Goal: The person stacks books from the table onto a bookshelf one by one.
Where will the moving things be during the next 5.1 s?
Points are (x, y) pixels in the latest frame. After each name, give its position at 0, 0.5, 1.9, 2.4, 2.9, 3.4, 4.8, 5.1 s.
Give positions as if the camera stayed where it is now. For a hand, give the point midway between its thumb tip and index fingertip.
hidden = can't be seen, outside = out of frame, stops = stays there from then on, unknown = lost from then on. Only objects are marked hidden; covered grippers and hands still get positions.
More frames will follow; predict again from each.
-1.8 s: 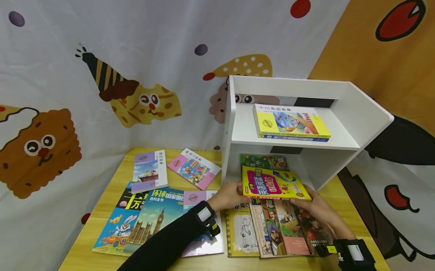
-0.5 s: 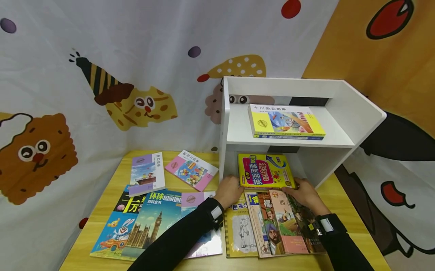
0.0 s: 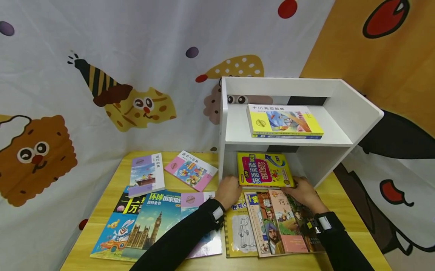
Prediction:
pink and white book with colorful illustration: (191, 170) (191, 170) (194, 170) (194, 170) (194, 160) (188, 155) (247, 172) (262, 168)
left hand: (242, 189) (242, 188) (179, 167) (180, 166) (188, 147) (180, 138) (219, 158) (232, 158)
right hand: (286, 184) (287, 183) (265, 201) (257, 206) (252, 207) (250, 204) (287, 178) (303, 173)

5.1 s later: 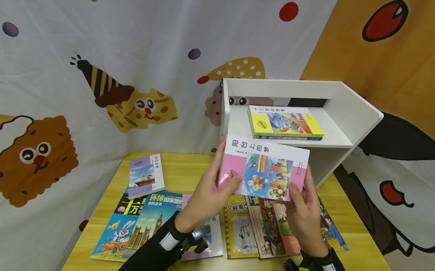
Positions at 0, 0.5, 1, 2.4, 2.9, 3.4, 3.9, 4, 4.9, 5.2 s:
pink and white book with colorful illustration: (264, 169) (288, 150) (294, 142) (289, 122) (288, 120) stops
left hand: (234, 159) (255, 146) (268, 143) (263, 136) (263, 133) (262, 133) (252, 150) (243, 157) (139, 199) (134, 212)
right hand: (304, 174) (330, 155) (332, 143) (316, 132) (318, 130) (318, 130) (323, 150) (312, 160) (285, 189) (284, 191)

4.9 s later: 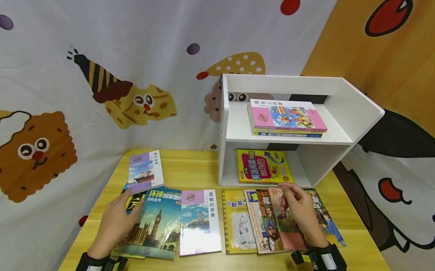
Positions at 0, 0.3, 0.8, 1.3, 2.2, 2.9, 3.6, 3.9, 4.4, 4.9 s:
blue book with Big Ben cover: (155, 221) (157, 220) (160, 220) (162, 221) (169, 194) (214, 192) (230, 191) (229, 197) (225, 195) (222, 172)
left hand: (138, 195) (134, 208) (148, 213) (150, 214) (151, 188) (196, 187) (187, 163) (207, 171) (206, 173) (188, 163)
right hand: (284, 185) (283, 187) (283, 188) (282, 188) (274, 188) (233, 197) (255, 191) (255, 193) (257, 188) (269, 183)

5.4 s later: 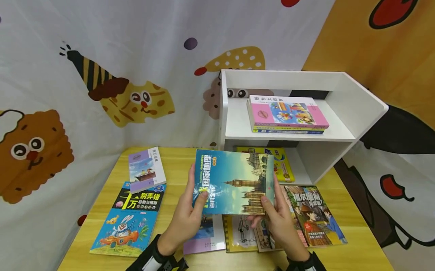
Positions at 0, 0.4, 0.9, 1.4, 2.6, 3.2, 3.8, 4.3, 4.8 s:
blue book with Big Ben cover: (234, 182) (254, 188) (272, 179) (271, 180) (267, 172) (264, 165) stops
left hand: (201, 178) (220, 188) (242, 179) (245, 178) (249, 187) (248, 183) (245, 182) (244, 182) (237, 185)
right hand: (274, 185) (292, 187) (309, 180) (304, 179) (295, 182) (293, 177) (292, 176) (292, 176) (287, 179)

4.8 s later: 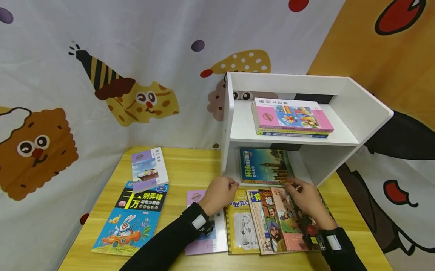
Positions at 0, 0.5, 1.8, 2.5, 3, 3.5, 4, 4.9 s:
purple and white book with ship illustration: (150, 169) (150, 169) (155, 159) (195, 159) (225, 178) (236, 185) (236, 190) (241, 164)
left hand: (240, 187) (189, 169) (148, 153) (187, 152) (216, 171) (207, 154) (229, 166) (209, 150)
right hand: (289, 182) (275, 202) (271, 203) (253, 193) (240, 185) (259, 190) (259, 193) (285, 178)

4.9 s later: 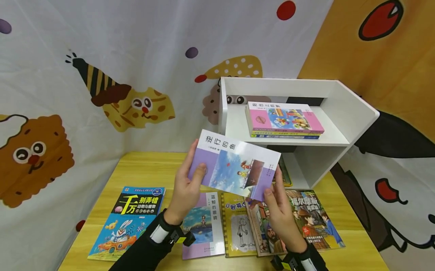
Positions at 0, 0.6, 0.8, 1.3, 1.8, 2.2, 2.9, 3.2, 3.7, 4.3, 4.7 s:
purple and white book with ship illustration: (235, 166) (277, 151) (285, 141) (294, 131) (295, 125) (289, 118) (286, 114) stops
left hand: (204, 153) (246, 155) (255, 145) (262, 131) (264, 132) (261, 128) (261, 128) (260, 127) (249, 149) (178, 187) (140, 202)
right hand: (279, 179) (319, 155) (329, 146) (335, 135) (330, 135) (325, 129) (322, 124) (321, 124) (321, 149) (271, 192) (262, 201)

